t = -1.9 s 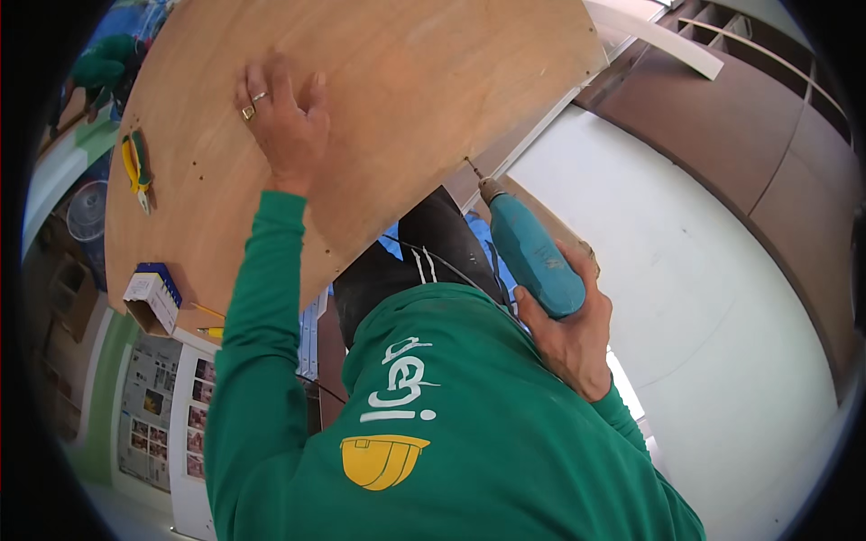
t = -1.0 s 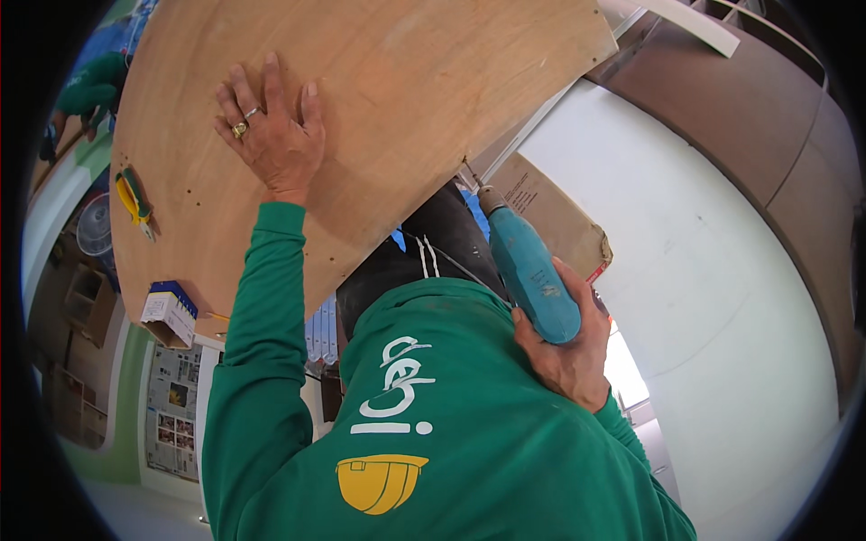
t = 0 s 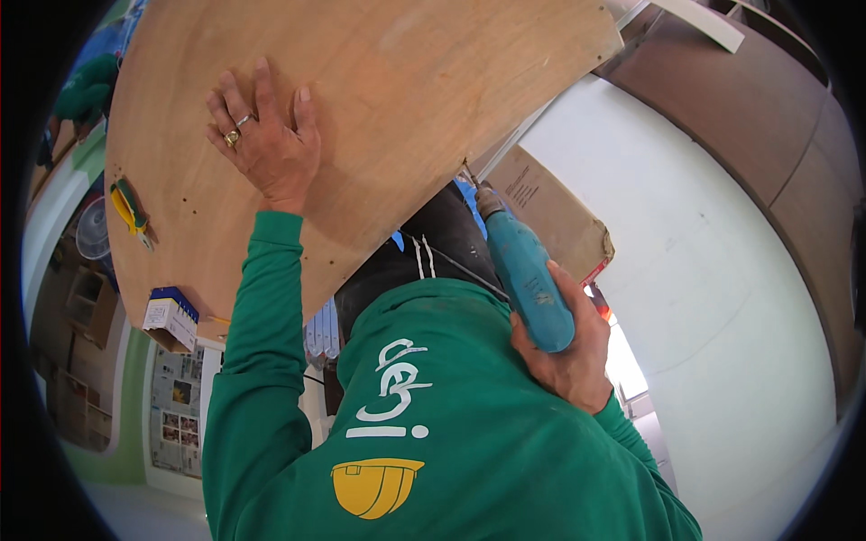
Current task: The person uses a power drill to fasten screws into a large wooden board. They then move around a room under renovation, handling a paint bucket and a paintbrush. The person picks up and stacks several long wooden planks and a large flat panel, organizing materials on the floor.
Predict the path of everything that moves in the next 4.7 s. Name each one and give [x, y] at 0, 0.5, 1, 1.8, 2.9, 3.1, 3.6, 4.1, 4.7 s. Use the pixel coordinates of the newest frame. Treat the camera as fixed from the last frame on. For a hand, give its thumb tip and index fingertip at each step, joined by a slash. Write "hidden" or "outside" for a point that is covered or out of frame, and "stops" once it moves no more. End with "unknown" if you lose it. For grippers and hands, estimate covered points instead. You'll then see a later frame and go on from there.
teal power drill: [526, 277] [514, 267] [513, 257] [543, 302] [527, 331] [523, 318] [477, 358] [325, 502] [272, 445]
right hand: [520, 322]/[553, 266] [511, 315]/[540, 252] [510, 306]/[537, 241] [528, 341]/[565, 296] [510, 356]/[547, 327] [507, 344]/[542, 310] [471, 384]/[496, 343] [358, 526]/[330, 496] [304, 462]/[255, 436]

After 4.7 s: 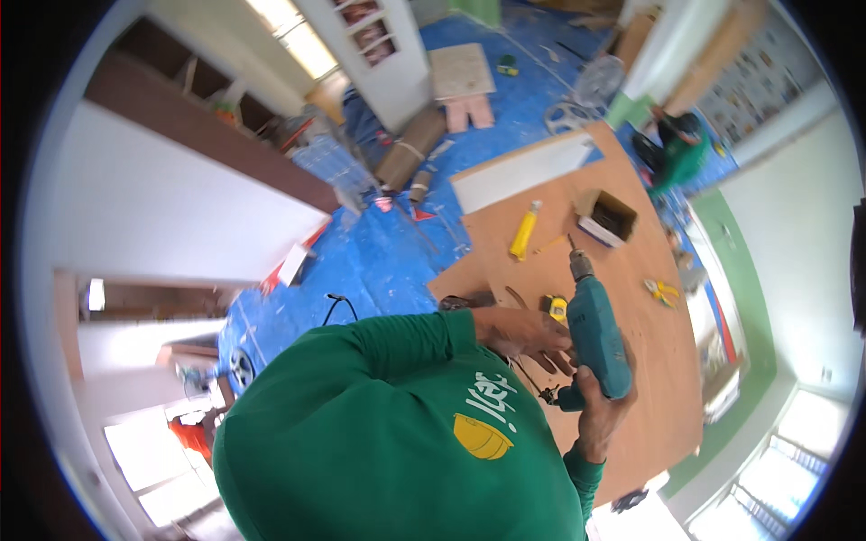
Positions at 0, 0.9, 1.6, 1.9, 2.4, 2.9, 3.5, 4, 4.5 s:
teal power drill: [595, 335] [290, 231] [186, 223] [229, 244] [303, 233] [328, 266] [351, 290] [364, 285] [367, 294]
yellow and black tape measure: [556, 308] [558, 305] [556, 307] [555, 307] [554, 308] [635, 222] [617, 227] stops
yellow utility knife: [525, 231] [525, 231] [525, 231] [525, 231] [525, 231] [525, 231] [520, 219] [554, 268] [568, 304]
left hand: [567, 344]/[581, 353] [249, 245]/[307, 215] [189, 220]/[209, 198] [189, 251]/[240, 217] [278, 221]/[307, 219] [308, 250]/[335, 255] [332, 270]/[356, 280] [348, 264]/[376, 281] [355, 274]/[379, 287]
right hand: [582, 371]/[615, 338] [545, 296]/[554, 280] [535, 310]/[542, 296] [539, 305]/[547, 293] [539, 329]/[558, 299] [622, 231]/[644, 222] [504, 236]/[521, 233] [560, 269]/[546, 281] [572, 301]/[563, 299]

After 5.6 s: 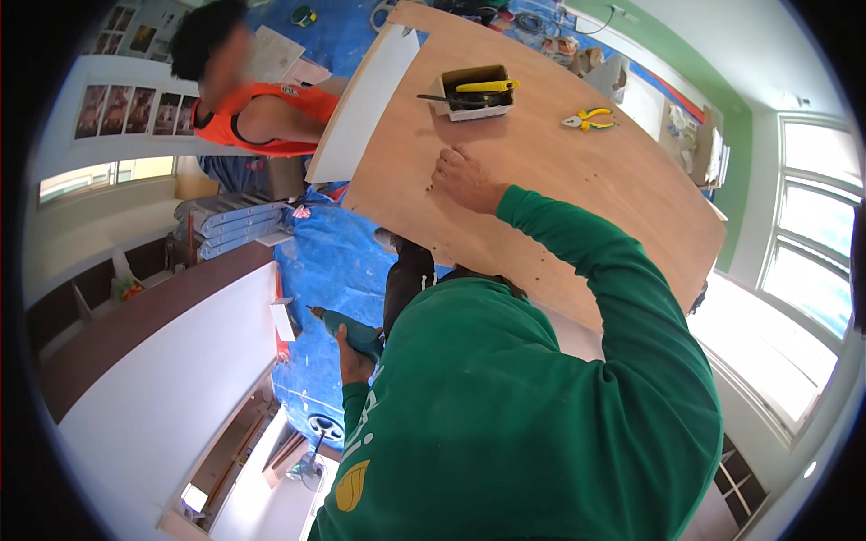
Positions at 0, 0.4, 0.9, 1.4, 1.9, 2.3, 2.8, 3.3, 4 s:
teal power drill: [352, 333] [353, 324] [351, 329] [353, 329] [377, 342] [377, 343] [340, 330] [309, 301] [236, 234]
yellow pencil: [432, 187] [454, 86] hidden hidden hidden hidden hidden hidden hidden
yellow-handled pliers: [589, 120] [589, 120] [578, 123] [572, 92] hidden hidden hidden [461, 86] [461, 86]
left hand: [339, 327]/[363, 326] [344, 322]/[364, 322] [338, 327]/[357, 327] [347, 321]/[366, 322] [366, 336]/[384, 335] [369, 335]/[390, 338] [337, 320]/[354, 326] [314, 295]/[323, 304] [234, 228]/[240, 225]
right hand: [445, 185]/[443, 178] [477, 91]/[470, 82] [589, 131]/[590, 114] [566, 105]/[576, 93] [467, 78]/[472, 76] [335, 160]/[330, 130] [333, 147]/[333, 123] [362, 167]/[371, 157] [369, 164]/[375, 157]

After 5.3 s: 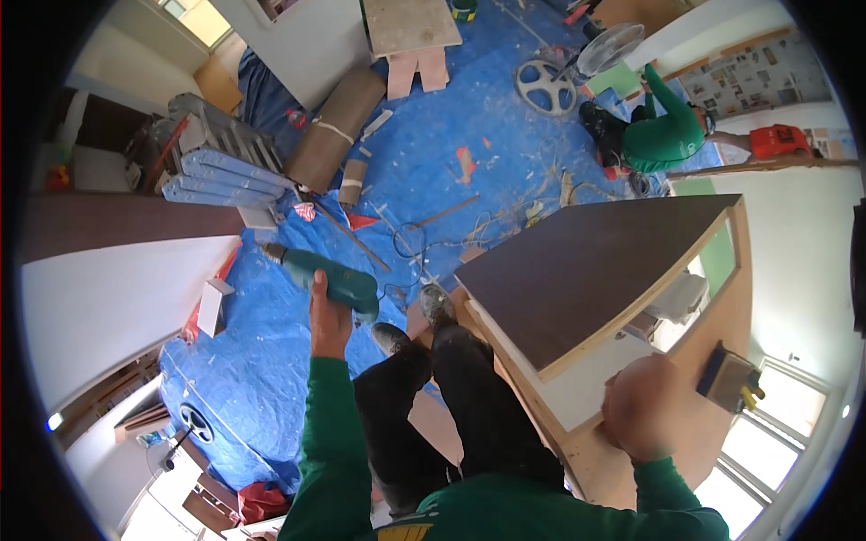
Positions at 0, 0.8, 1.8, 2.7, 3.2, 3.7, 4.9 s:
teal power drill: [329, 281] [250, 258] [307, 208] [371, 184] [327, 184] [331, 165] [385, 87]
left hand: [314, 273]/[334, 262] [233, 302]/[238, 254] [267, 232]/[303, 215] [358, 171]/[381, 185] [324, 184]/[329, 185] [336, 153]/[334, 163] [393, 73]/[379, 82]
right hand: [613, 393]/[616, 387] [670, 374]/[672, 375] [700, 341]/[687, 346] [658, 390]/[673, 386] [678, 407]/[679, 411] [426, 23]/[437, 20] [494, 157]/[506, 167]

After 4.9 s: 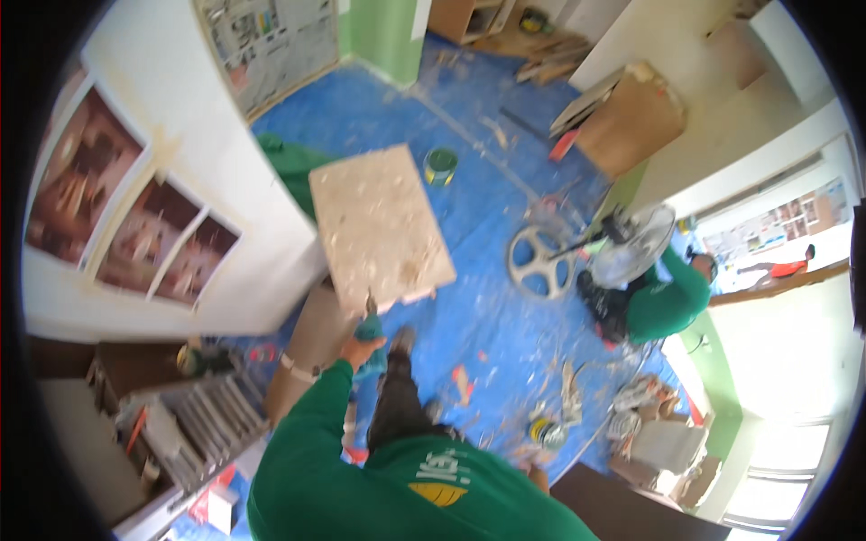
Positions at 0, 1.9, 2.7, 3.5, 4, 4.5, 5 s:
teal power drill: [369, 338] [735, 145] hidden hidden hidden hidden hidden
dark-framed eyeglasses: hidden hidden [557, 97] [530, 43] [514, 5] outside outside
right hand: [515, 468]/[525, 465] [762, 176]/[768, 176] [600, 91]/[603, 89] outside outside [552, 48]/[557, 53] [557, 70]/[556, 73]

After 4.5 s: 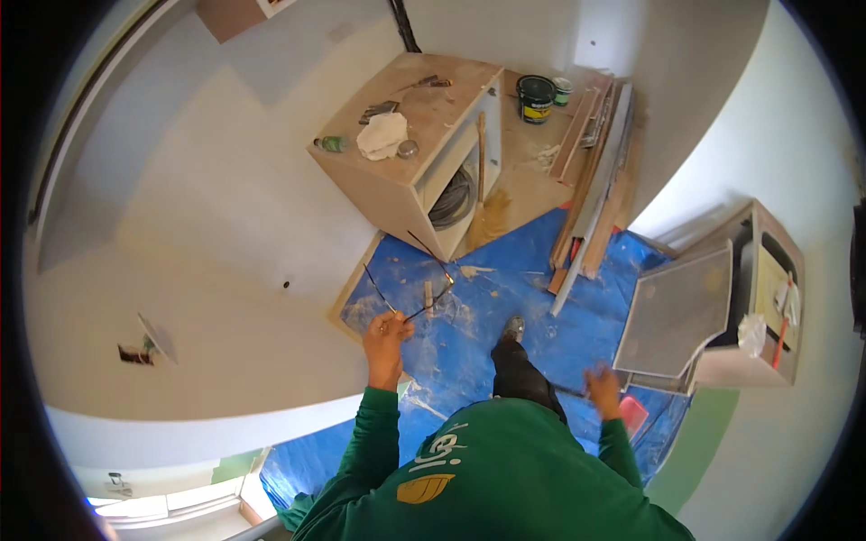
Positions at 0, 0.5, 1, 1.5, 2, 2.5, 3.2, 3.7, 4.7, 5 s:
dark-framed eyeglasses: [425, 298] [406, 139] [378, 92] [357, 103] [392, 79] [426, 43] hidden hidden hidden hidden
left hand: [399, 314]/[399, 314] [375, 171]/[379, 173] [369, 117]/[364, 116] [359, 129]/[349, 129] [384, 88]/[382, 94] [455, 37]/[454, 42] [495, 33]/[494, 37] [498, 40]/[494, 46] [503, 77]/[500, 78] [521, 86]/[521, 85]
right hand: [584, 377]/[596, 366] [600, 336]/[599, 341] [585, 281]/[586, 290] [571, 249]/[573, 259] [622, 159]/[624, 167] [610, 172]/[613, 180] [576, 101]/[577, 106] [565, 131]/[567, 136] [560, 100]/[557, 103] [570, 100]/[570, 106]

